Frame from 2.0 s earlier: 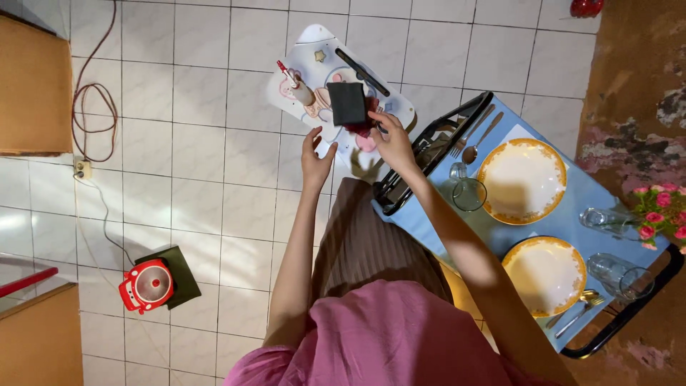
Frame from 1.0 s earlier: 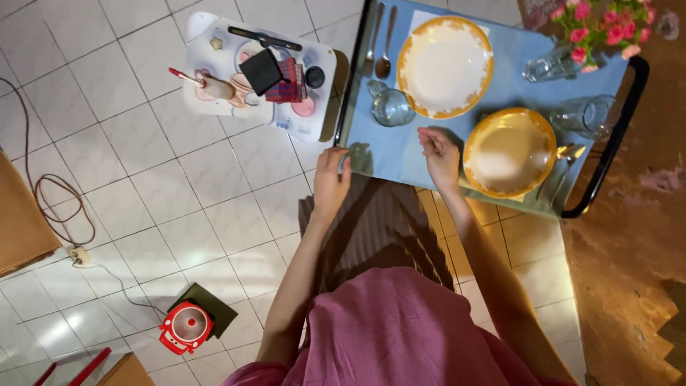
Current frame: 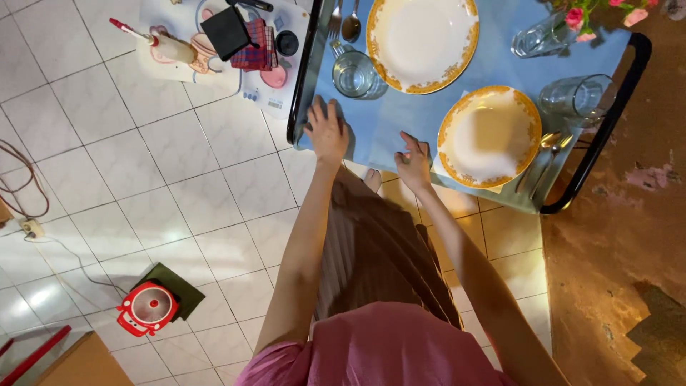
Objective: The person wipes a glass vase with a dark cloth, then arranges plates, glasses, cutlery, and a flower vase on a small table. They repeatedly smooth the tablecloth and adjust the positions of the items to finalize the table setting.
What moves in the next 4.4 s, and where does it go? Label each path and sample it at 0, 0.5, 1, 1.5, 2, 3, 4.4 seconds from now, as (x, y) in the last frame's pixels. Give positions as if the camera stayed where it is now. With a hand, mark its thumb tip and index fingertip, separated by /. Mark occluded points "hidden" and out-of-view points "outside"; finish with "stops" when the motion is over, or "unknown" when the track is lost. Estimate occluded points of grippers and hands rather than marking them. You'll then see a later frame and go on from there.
glass mug with handle: (356, 74) (356, 74) (356, 74) (356, 74) (356, 74) (350, 95) (368, 82)
left hand: (343, 124)/(333, 102) (334, 149)/(324, 134) (326, 159)/(310, 144) (330, 154)/(320, 142) (355, 116)/(334, 75) (356, 100)/(337, 66) (371, 143)/(365, 128)
right hand: (398, 155)/(402, 133) (395, 156)/(401, 132) (400, 155)/(405, 134) (405, 163)/(401, 158) (388, 116)/(387, 104) (371, 96)/(374, 75) (435, 147)/(435, 136)

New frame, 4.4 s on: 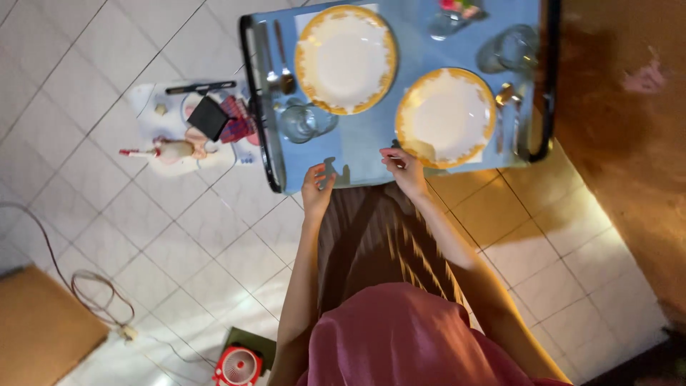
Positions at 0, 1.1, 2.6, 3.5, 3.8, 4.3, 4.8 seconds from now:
white plate with gold rim: (446, 118) (467, 121) (485, 117) stops
glass vase of pink flowers: (453, 13) (453, 13) (453, 13) outside outside outside outside
left hand: (335, 176)/(326, 166) (408, 136)/(415, 122) (451, 131)/(449, 117) (467, 54)/(445, 29) (468, 47)/(453, 30) (463, 46)/(456, 19) (478, 35)/(474, 9)
right hand: (386, 159)/(382, 150) (507, 154)/(509, 145) (552, 154)/(552, 145) (519, 12)/(518, 6) (502, 15)/(507, 15) (507, 12)/(511, 11) (529, 9)/outside

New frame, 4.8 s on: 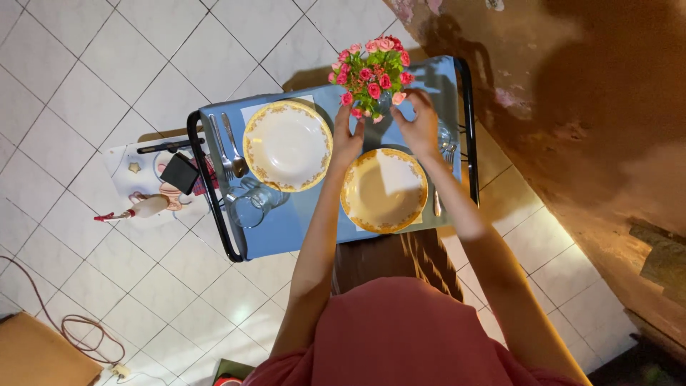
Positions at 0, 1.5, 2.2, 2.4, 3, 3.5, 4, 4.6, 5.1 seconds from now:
left hand: (361, 121)/(353, 99) (360, 122)/(358, 107) (369, 114)/(367, 99) (367, 113)/(369, 103) (371, 114)/(370, 102) (363, 105)/(355, 92) (366, 100)/(365, 93) (369, 97)/(367, 88) (368, 100)/(367, 94)
right hand: (393, 106)/(399, 95) (402, 121)/(406, 105) (389, 110)/(391, 100) (393, 114)/(398, 98) (379, 105)/(390, 106) (382, 108)/(390, 109) (382, 101)/(387, 109) (382, 104)/(387, 104) (379, 108)/(385, 111)

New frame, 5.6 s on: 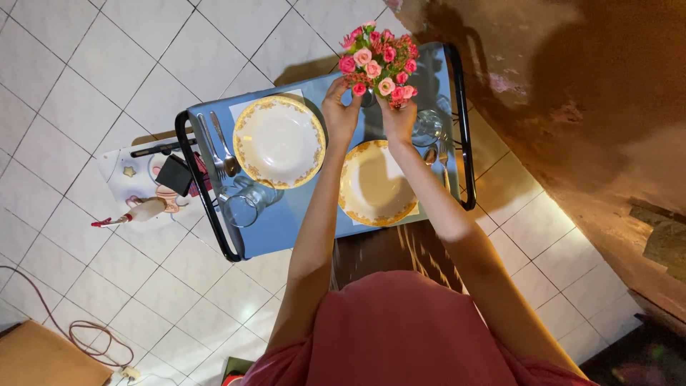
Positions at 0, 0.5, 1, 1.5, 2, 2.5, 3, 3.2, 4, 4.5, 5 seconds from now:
left hand: (359, 86)/(359, 78) (360, 87)/(359, 79) (357, 85)/(358, 75) (357, 87)/(357, 77) (359, 90)/(359, 79) (359, 92)/(356, 80) (360, 91)/(356, 80) (360, 91)/(356, 81) (355, 110)/(353, 100) (350, 169)/(348, 160) (355, 145)/(341, 130)
right hand: (373, 90)/(380, 96) (373, 99)/(379, 98) (375, 99)/(382, 95) (375, 95)/(379, 95) (372, 92)/(378, 95) (376, 90)/(381, 89) (375, 91)/(381, 87) (376, 94)/(383, 86) (394, 103)/(397, 96) (440, 152)/(441, 142) (431, 126)/(430, 113)

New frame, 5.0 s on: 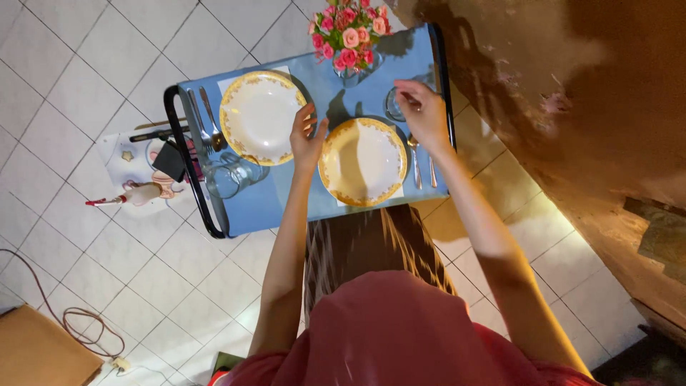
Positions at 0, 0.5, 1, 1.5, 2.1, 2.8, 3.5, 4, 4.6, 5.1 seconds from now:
glass vase of pink flowers: (349, 39) (356, 46) (350, 42) (353, 45) (355, 50) (353, 45) (354, 44) (354, 43) (349, 64) (349, 64)
left hand: (327, 120)/(313, 105) (354, 92)/(337, 70) (354, 80)/(338, 67) (351, 82)/(335, 65) (349, 89)/(335, 68) (352, 87)/(338, 72) (351, 88)/(332, 71) (352, 90)/(333, 73) (349, 128)/(342, 113) (339, 180)/(329, 168)
right hand: (395, 96)/(393, 83) (362, 75)/(364, 70) (362, 69)/(364, 68) (369, 74)/(369, 78) (372, 69)/(374, 74) (362, 64)/(362, 65) (367, 71)/(366, 67) (376, 70)/(372, 67) (452, 109)/(449, 98) (468, 164)/(467, 151)

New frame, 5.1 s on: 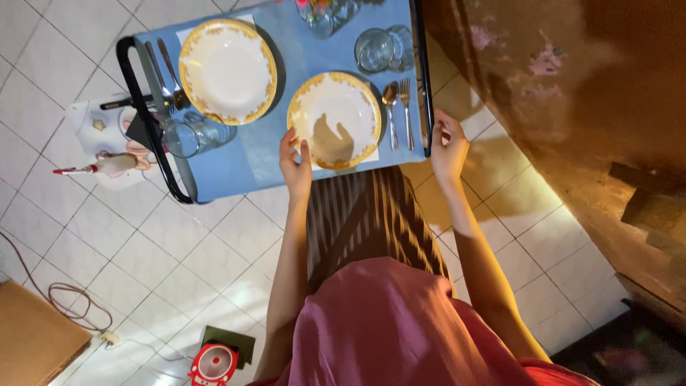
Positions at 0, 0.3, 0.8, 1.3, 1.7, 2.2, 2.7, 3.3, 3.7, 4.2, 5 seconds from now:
left hand: (304, 143)/(293, 130) (286, 173)/(264, 160) (251, 187)/(231, 169) (214, 184)/(188, 173) (213, 183)/(184, 175) (200, 188)/(172, 182) (203, 179)/(178, 169) (188, 161)/(170, 146) (199, 163)/(180, 149) (211, 201)/(193, 191) (241, 209)/(233, 198)
right hand: (438, 125)/(437, 112) (386, 158)/(398, 134) (256, 187)/(248, 166) (239, 161)/(236, 139) (244, 166)/(240, 144) (228, 174)/(219, 151) (222, 176)/(211, 154) (229, 177)/(215, 158) (231, 178)/(219, 160) (228, 185)/(216, 164) (254, 208)/(248, 202)

